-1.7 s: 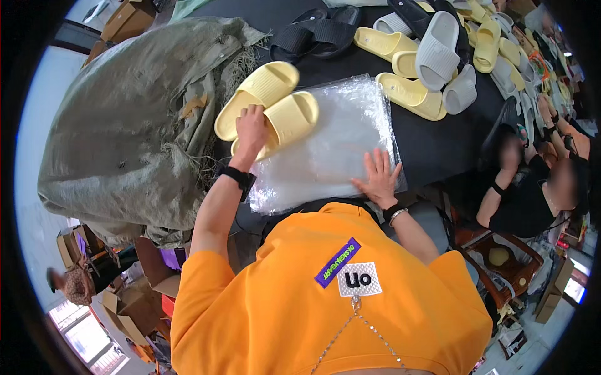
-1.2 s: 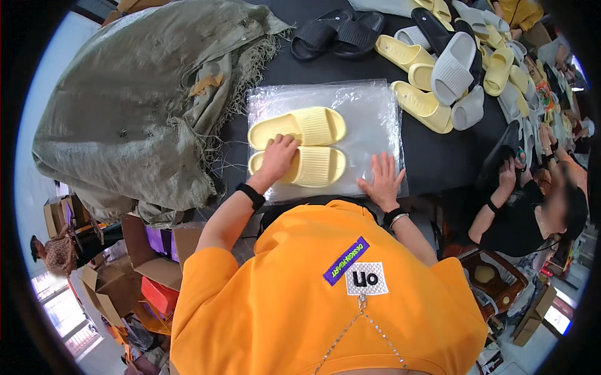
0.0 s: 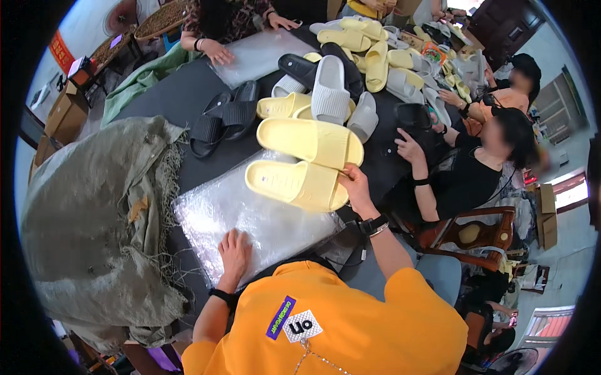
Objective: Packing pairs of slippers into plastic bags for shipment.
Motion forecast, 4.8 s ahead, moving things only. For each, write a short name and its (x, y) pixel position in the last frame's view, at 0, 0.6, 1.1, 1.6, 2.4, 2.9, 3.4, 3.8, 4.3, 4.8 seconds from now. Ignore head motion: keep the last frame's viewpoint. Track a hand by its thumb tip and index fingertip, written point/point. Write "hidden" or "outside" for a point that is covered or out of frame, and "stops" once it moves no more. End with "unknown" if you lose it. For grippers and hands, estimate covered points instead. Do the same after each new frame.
pair of yellow slippers: (305, 163) (363, 80) stops
large green woven sack: (101, 230) (101, 230) (90, 253) (94, 246) (89, 248) (89, 236) (89, 239) (89, 239) (93, 234) (95, 240)
left hand: (247, 247)/(241, 232) (252, 244)/(247, 231) (163, 232)/(159, 223) (125, 291)/(123, 289) (88, 284)/(85, 282) (118, 268)/(119, 264) (100, 286)/(98, 286) (84, 295)/(84, 296) (91, 287)/(92, 288) (105, 275)/(107, 274)
right hand: (337, 175)/(338, 165) (295, 184)/(297, 160) (280, 248)/(270, 225) (280, 247)/(270, 225) (283, 244)/(272, 222) (284, 245)/(275, 224) (289, 245)/(280, 222) stops

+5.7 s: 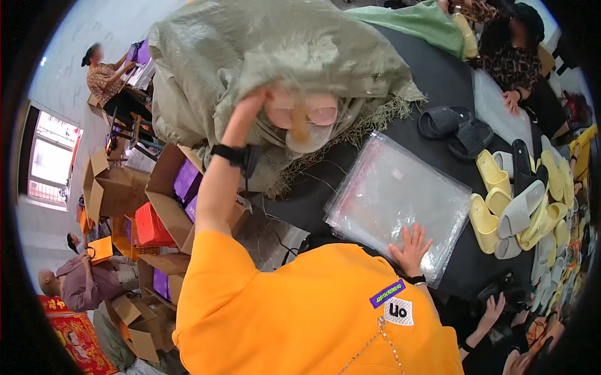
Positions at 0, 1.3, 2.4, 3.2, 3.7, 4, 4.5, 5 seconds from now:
pair of pink slippers: (300, 110) (344, 108) (405, 194) (404, 203) (406, 204) (409, 206) (381, 190) (342, 149)
clear plastic bag: (300, 112) (343, 111) (403, 192) (401, 208) stops
left hand: (269, 81)/(277, 79) (312, 96)/(314, 100) (372, 222)/(376, 213) (351, 204)/(359, 199) (383, 197)/(401, 183) (400, 210)/(416, 201) (371, 191)/(384, 185) (325, 144)/(327, 136)
right hand: (392, 247)/(406, 229) (391, 245)/(414, 223) (454, 214)/(441, 209) (430, 240)/(426, 240) (422, 255)/(422, 250) (422, 258)/(425, 251) (437, 258)/(436, 256) (438, 262)/(436, 256)

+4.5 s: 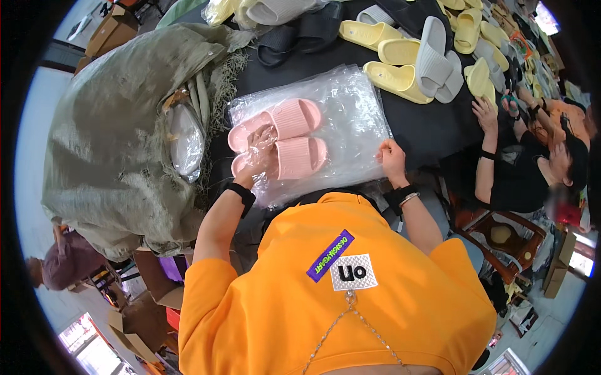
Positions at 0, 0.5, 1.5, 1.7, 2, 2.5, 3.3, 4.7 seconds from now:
pair of pink slippers: (279, 139) (217, 141) (257, 92) (300, 105) (306, 151) (254, 128) (309, 102) (331, 130)
clear plastic bag: (315, 136) (311, 136) (324, 135) (319, 144) (312, 135) (319, 137) (328, 136) (283, 150)
left hand: (272, 147)/(276, 133) (200, 153)/(199, 143) (255, 96)/(255, 86) (295, 115)/(300, 103) (302, 155)/(308, 146) (244, 135)/(245, 124) (300, 108)/(302, 98) (334, 140)/(338, 132)
right hand: (384, 146)/(381, 146) (388, 148)/(382, 144) (368, 157)/(365, 151) (369, 155)/(366, 151) (369, 154)/(366, 149) (367, 157)/(367, 148) (368, 163)/(366, 153) (371, 134)/(370, 125)

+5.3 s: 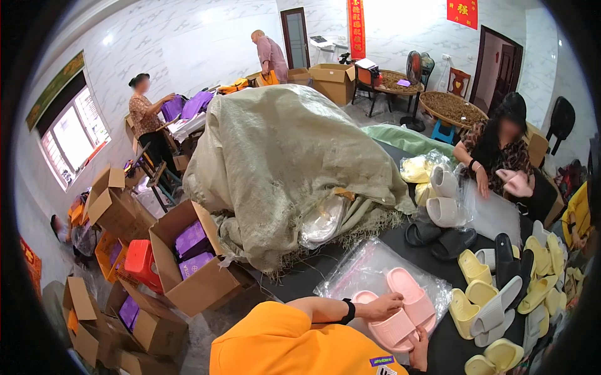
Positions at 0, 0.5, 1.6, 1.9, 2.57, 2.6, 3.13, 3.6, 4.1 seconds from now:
pair of pink slippers: (396, 309) (440, 304) (508, 311) stops
pair of light grey slippers: (323, 220) (323, 220) (323, 220) (323, 220) (323, 220) (323, 220) (325, 195) (400, 244) (402, 297)
clear plastic bag: (323, 222) (323, 222) (323, 222) (323, 222) (323, 222) (323, 222) (328, 194) (401, 239) (402, 292)
left hand: (397, 310)/(400, 308) (385, 290)/(386, 275) (369, 312)/(379, 297) (360, 315)/(369, 298) (345, 261)/(352, 246) (340, 253)/(347, 235) (299, 192)/(303, 184) (357, 253)/(365, 250) (380, 278)/(384, 272)
right hand: (409, 337)/(416, 326) (448, 342)/(458, 325) (372, 339)/(390, 323) (372, 338)/(391, 321) (365, 337)/(383, 319) (364, 337)/(383, 319) (365, 336)/(382, 319) (398, 310)/(394, 302) (411, 329)/(417, 327)

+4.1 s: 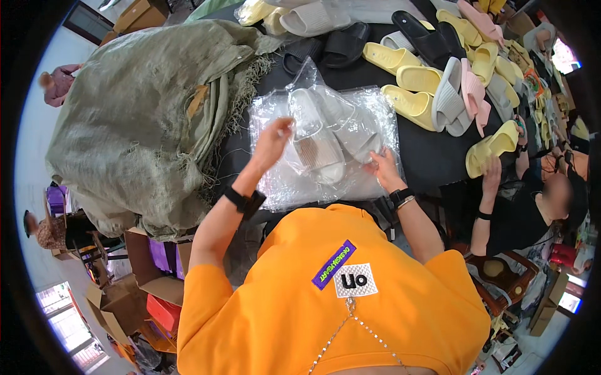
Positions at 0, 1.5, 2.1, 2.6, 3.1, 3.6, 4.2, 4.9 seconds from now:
pair of light grey slippers: (332, 131) (320, 140) (319, 148) (319, 151) (312, 149) (261, 164) (286, 111) (281, 100)
clear plastic bag: (327, 127) (313, 139) (313, 147) (318, 147) (317, 145) (325, 145) (334, 157) (346, 148)
left hand: (290, 133)/(290, 123) (265, 123)/(264, 110) (275, 141)/(269, 135) (315, 153)/(323, 135) (305, 155)/(310, 141) (251, 166)/(251, 156) (267, 117)/(268, 105) (282, 100)/(283, 91)
right hand: (370, 152)/(374, 146) (368, 146)/(371, 137) (367, 148)/(372, 140) (371, 139)/(380, 129) (374, 169)/(379, 153) (386, 166)/(382, 164) (378, 173)/(378, 163) (374, 176)/(372, 168)

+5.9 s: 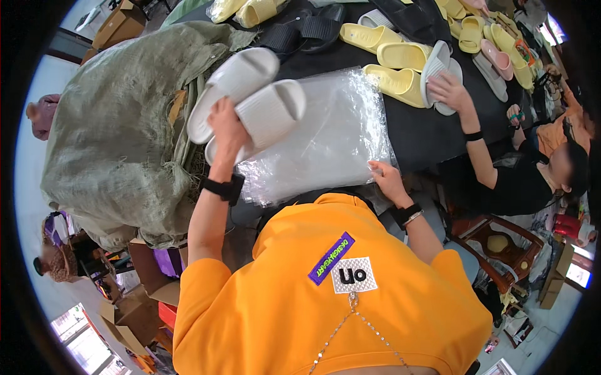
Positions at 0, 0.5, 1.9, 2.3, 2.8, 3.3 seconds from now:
pair of light grey slippers: (248, 103) (324, 114) (321, 137) (337, 140) (409, 59) (457, 73)
clear plastic bag: (317, 139) (321, 123) stops
left hand: (238, 116)/(236, 100) (318, 116)/(322, 105) (301, 150)/(307, 132) (321, 147)/(330, 130) (281, 139)/(279, 126) (266, 152)/(265, 142)
right hand: (374, 174)/(373, 163) (335, 172)/(350, 145) (372, 148)/(365, 128) (368, 163)/(364, 141) (442, 99)/(450, 85) (342, 147)/(342, 123)

